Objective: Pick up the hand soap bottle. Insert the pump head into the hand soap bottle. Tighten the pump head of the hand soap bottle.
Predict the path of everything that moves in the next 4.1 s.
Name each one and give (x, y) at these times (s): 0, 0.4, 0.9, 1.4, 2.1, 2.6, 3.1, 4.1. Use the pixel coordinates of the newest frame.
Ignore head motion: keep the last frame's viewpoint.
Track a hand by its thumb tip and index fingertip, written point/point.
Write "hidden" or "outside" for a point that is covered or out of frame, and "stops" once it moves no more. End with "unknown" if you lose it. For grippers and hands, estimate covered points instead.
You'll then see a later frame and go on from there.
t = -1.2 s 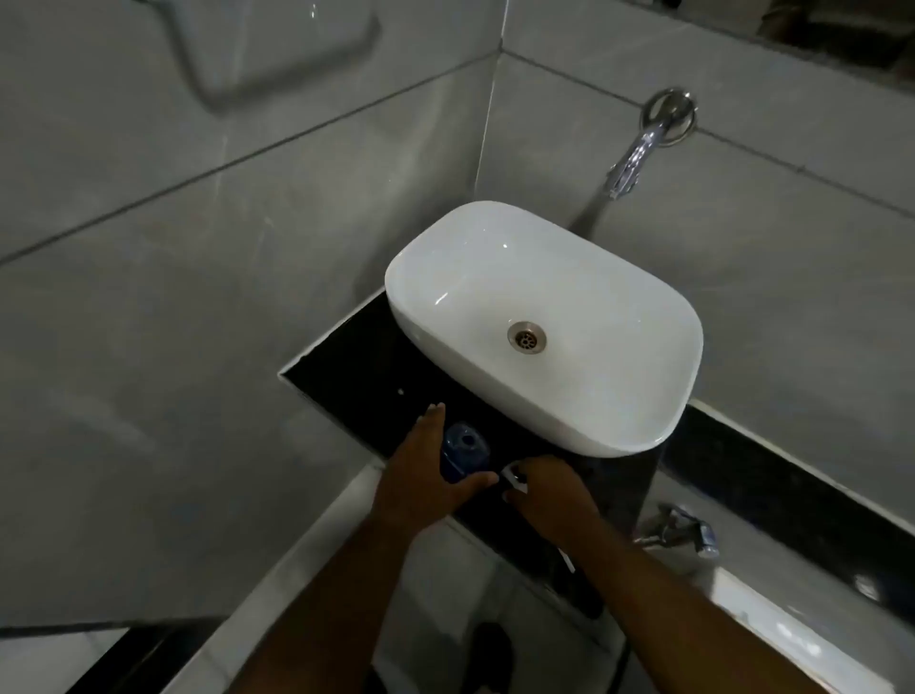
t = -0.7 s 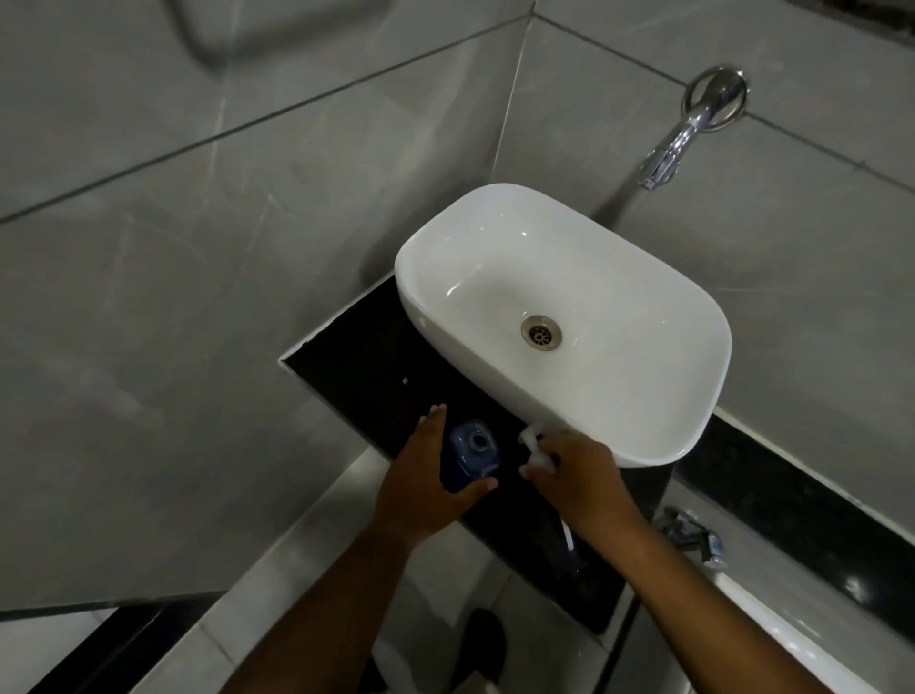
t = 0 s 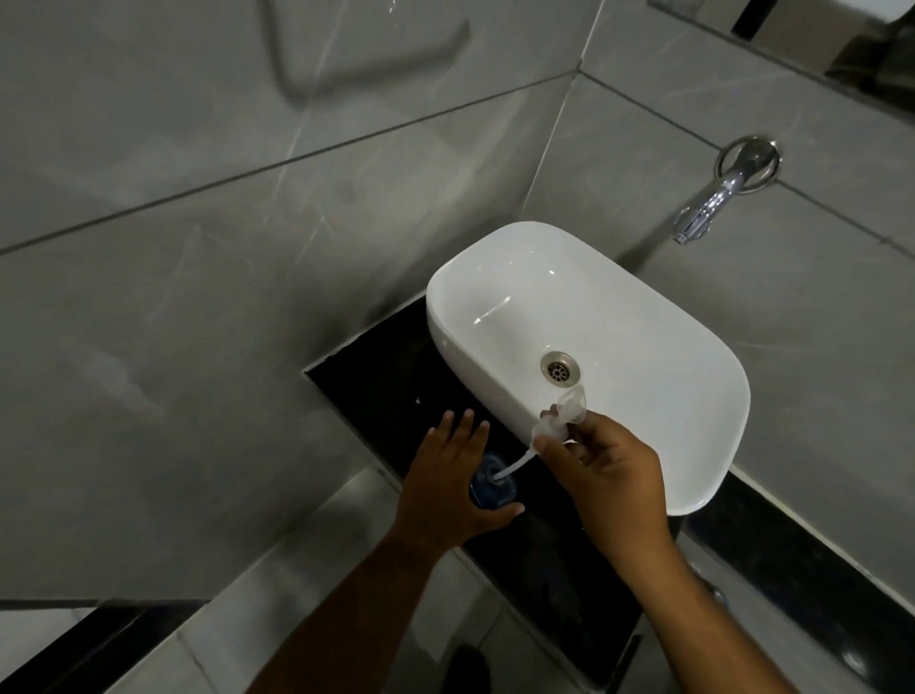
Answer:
white pump head with tube: (558, 419) (547, 420) (508, 454) (504, 460) (501, 467) (504, 463) (500, 470) (499, 472)
right hand: (538, 438)/(544, 419) (531, 443)/(536, 421) (497, 470)/(500, 468) (503, 470)/(479, 406) (493, 466)/(503, 461) (480, 465)/(508, 459) (490, 482)/(488, 456) (502, 473)/(505, 460)

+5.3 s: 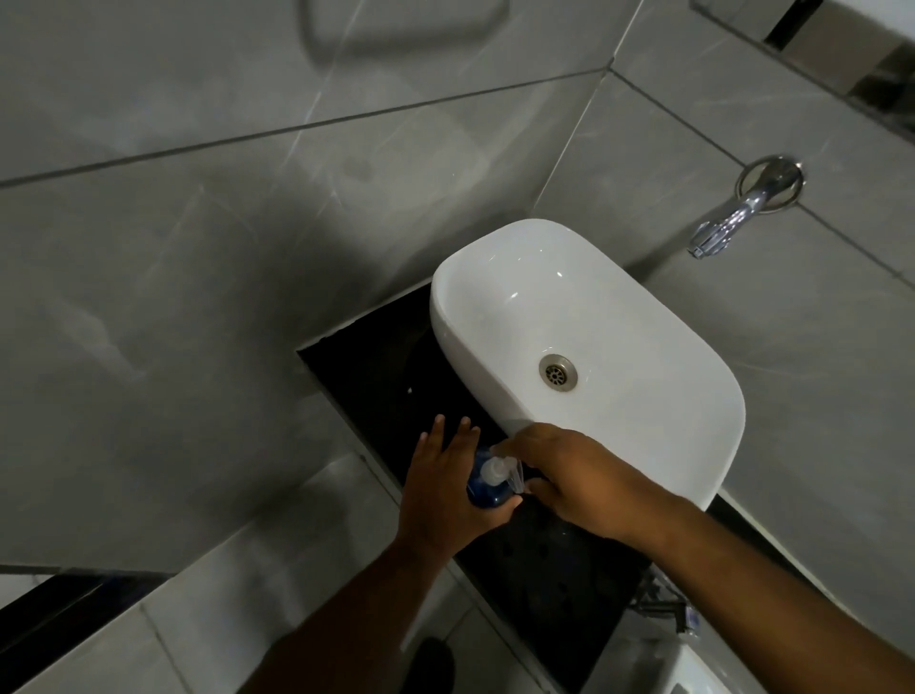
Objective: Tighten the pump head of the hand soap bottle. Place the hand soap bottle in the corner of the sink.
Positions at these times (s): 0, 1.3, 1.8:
blue hand soap bottle: (489, 482) (479, 488) (410, 433)
white pump head with tube: (500, 471) (498, 469) (428, 408)
left hand: (519, 500)/(474, 430) (516, 521)/(455, 425) (438, 452)/(420, 400)
right hand: (520, 483)/(488, 447) (487, 494)/(495, 489) (422, 431)/(428, 444)

